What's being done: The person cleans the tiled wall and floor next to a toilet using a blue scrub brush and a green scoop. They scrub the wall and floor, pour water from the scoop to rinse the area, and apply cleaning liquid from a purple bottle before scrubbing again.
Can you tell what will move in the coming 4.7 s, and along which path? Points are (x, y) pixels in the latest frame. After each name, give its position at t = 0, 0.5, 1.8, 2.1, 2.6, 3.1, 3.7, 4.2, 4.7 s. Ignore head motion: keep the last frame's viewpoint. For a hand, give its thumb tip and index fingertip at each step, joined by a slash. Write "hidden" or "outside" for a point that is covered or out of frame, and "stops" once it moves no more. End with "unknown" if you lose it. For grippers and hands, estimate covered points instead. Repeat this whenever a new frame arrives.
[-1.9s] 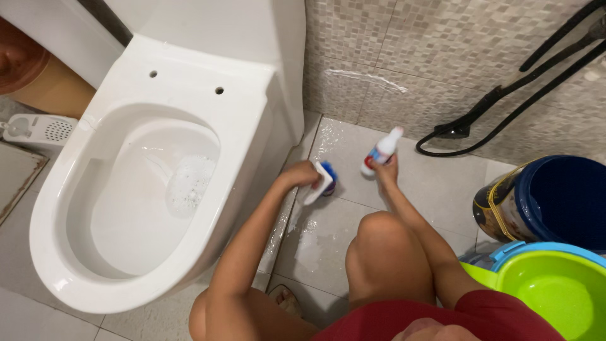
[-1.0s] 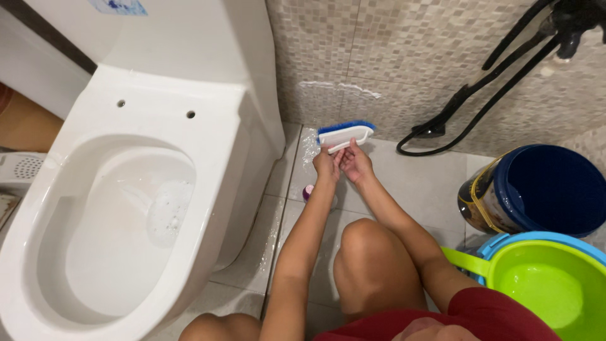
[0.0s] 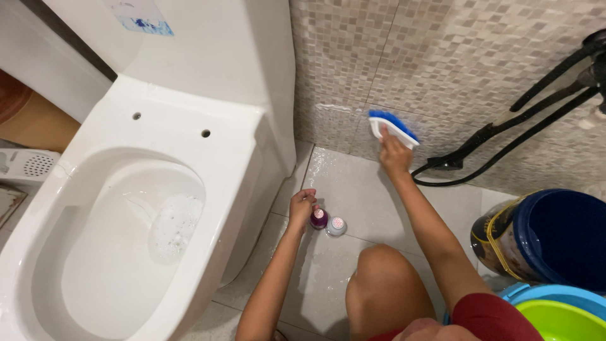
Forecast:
blue and white scrub brush: (394, 129) (335, 111) (322, 140) (325, 145) (359, 140) (369, 131) (416, 137) (461, 139) (466, 130)
left hand: (313, 195)/(316, 192) (299, 197)/(302, 194) (291, 212)/(294, 206) (290, 213)/(293, 206) (292, 207)/(294, 197) (291, 207)/(294, 196) (316, 203)/(319, 194) (327, 204)/(330, 195) (332, 206)/(336, 193)
right hand: (383, 140)/(383, 125) (330, 128)/(326, 109) (323, 153)/(307, 139) (313, 149)/(318, 155) (354, 153)/(348, 135) (361, 144)/(363, 125) (410, 150)/(423, 134) (444, 140)/(478, 141) (452, 133)/(481, 136)

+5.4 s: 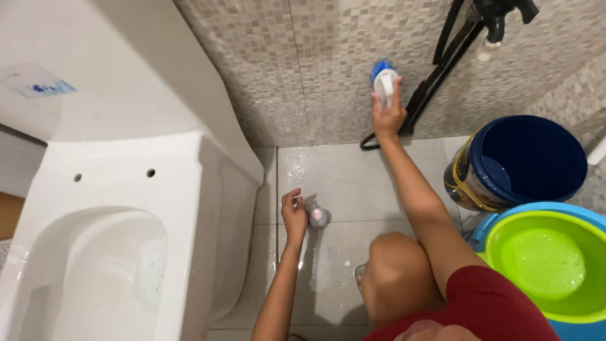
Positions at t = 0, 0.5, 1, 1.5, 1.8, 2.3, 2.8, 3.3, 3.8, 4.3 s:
blue and white scrub brush: (384, 82) (398, 75) (356, 8) outside outside outside outside outside outside outside
left hand: (299, 205)/(300, 192) (303, 200)/(305, 186) (319, 199)/(321, 184) (314, 199)/(316, 185) (305, 200)/(308, 188) (297, 206)/(300, 193) (296, 205)/(299, 193) (292, 208)/(296, 196) stops
right hand: (373, 93)/(401, 76) (384, 85)/(417, 68) (345, 31)/outside (321, 2)/outside outside outside (301, 13)/outside (220, 20)/outside (242, 20)/outside outside

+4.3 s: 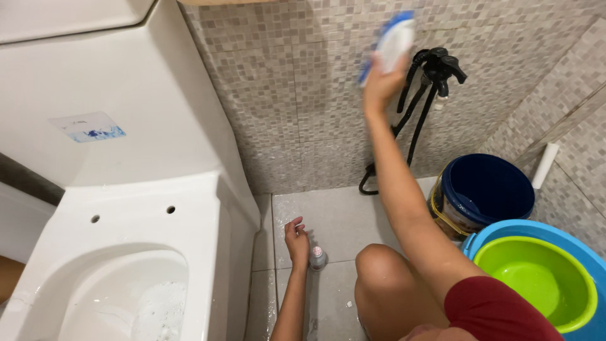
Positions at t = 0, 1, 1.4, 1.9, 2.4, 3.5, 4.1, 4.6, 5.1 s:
blue and white scrub brush: (391, 45) (433, 22) (444, 19) (469, 12) (523, 9) (476, 36) (528, 24) (528, 28) (480, 31)
left hand: (299, 229)/(302, 219) (331, 160)/(335, 148) (335, 163)/(338, 151) (344, 159)/(348, 147) (341, 159)/(344, 147) (364, 164)/(367, 154) (372, 163)/(376, 153) (364, 167)/(367, 157) (365, 171)/(368, 161)
right hand: (374, 53)/(407, 39) (446, 41)/(428, 28) (450, 35)/(425, 26) (469, 28)/(448, 23) (514, 22)/(503, 11) (474, 52)/(489, 38) (512, 38)/(544, 20) (514, 43)/(545, 29) (475, 44)/(502, 26)

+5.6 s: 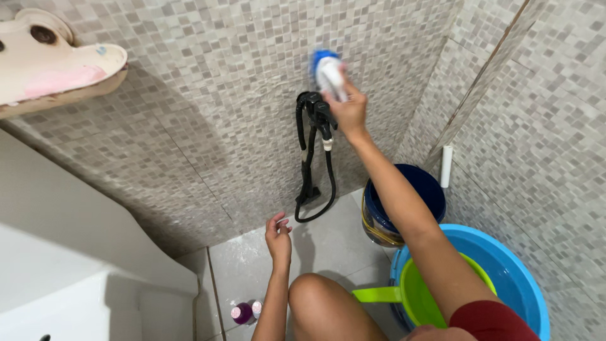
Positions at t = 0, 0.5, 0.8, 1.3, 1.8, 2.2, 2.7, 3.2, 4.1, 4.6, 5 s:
blue and white scrub brush: (329, 75) (345, 74) (396, 62) (277, 76) (409, 52) (303, 75) (281, 86) (376, 73) (278, 123) (263, 100) (297, 163)
left hand: (282, 226)/(283, 214) (276, 229)/(278, 219) (266, 234)/(267, 224) (266, 236)/(266, 223) (261, 238)/(262, 227) (269, 234)/(269, 223) (255, 241)/(254, 230) (258, 245)/(257, 233) (245, 262)/(244, 250) (242, 262)/(240, 251) (242, 268)/(241, 255)
right hand: (324, 92)/(333, 72) (343, 91)/(358, 70) (389, 77)/(394, 57) (291, 90)/(261, 82) (414, 64)/(403, 52) (311, 91)/(287, 88) (277, 106)/(269, 102) (377, 87)/(359, 78) (269, 137)/(290, 120) (254, 119)/(278, 99) (286, 169)/(306, 156)

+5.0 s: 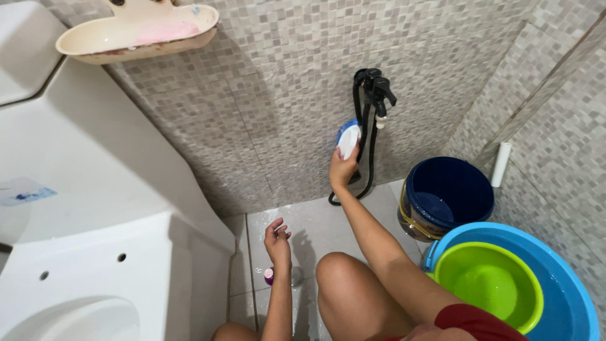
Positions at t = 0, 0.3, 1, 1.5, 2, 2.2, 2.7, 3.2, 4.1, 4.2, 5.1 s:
blue and white scrub brush: (348, 138) (302, 97) (269, 147) (309, 145) (305, 93) (306, 155) (330, 92) (258, 119) (210, 82) (208, 95) (216, 162)
left hand: (282, 232)/(282, 220) (277, 231)/(276, 220) (266, 234)/(265, 223) (263, 243)/(264, 232) (250, 257)/(249, 247) (250, 257)/(250, 246) (255, 261)/(256, 251) (256, 262)/(256, 253) (250, 263)/(250, 252) (248, 265)/(247, 255) (241, 268)/(240, 257)
right hand: (337, 143)/(359, 132) (294, 114)/(309, 95) (266, 161)/(265, 142) (303, 151)/(310, 133) (293, 108)/(315, 92) (299, 162)/(314, 146) (319, 104)/(346, 89) (257, 132)/(251, 121) (204, 98)/(208, 69) (206, 108)/(206, 86) (223, 172)/(203, 164)

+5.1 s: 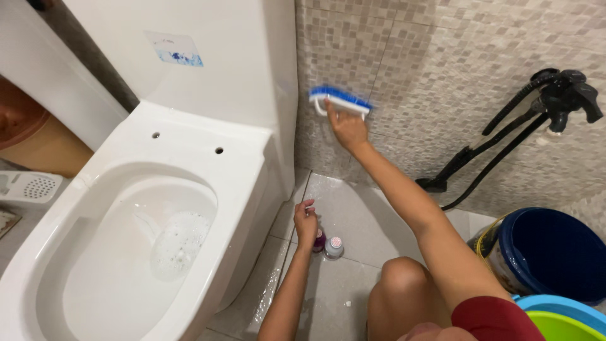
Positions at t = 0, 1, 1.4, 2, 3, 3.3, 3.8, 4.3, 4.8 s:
blue and white scrub brush: (340, 102) (407, 127) (384, 136) (443, 151) (364, 132) (316, 128) (323, 129) (325, 125) (361, 140)
left hand: (310, 211)/(313, 201) (318, 216)/(320, 207) (323, 216)/(327, 208) (324, 215)/(327, 205) (311, 211)/(314, 203) (302, 210)/(305, 200) (301, 209)/(304, 200) (302, 209)/(305, 201) (302, 215)/(305, 207)
right hand: (339, 115)/(328, 98) (399, 140)/(400, 127) (383, 148)/(374, 133) (437, 165)/(432, 145) (360, 146)/(354, 128) (312, 141)/(302, 120) (319, 140)/(307, 120) (324, 138)/(312, 119) (357, 153)/(345, 133)

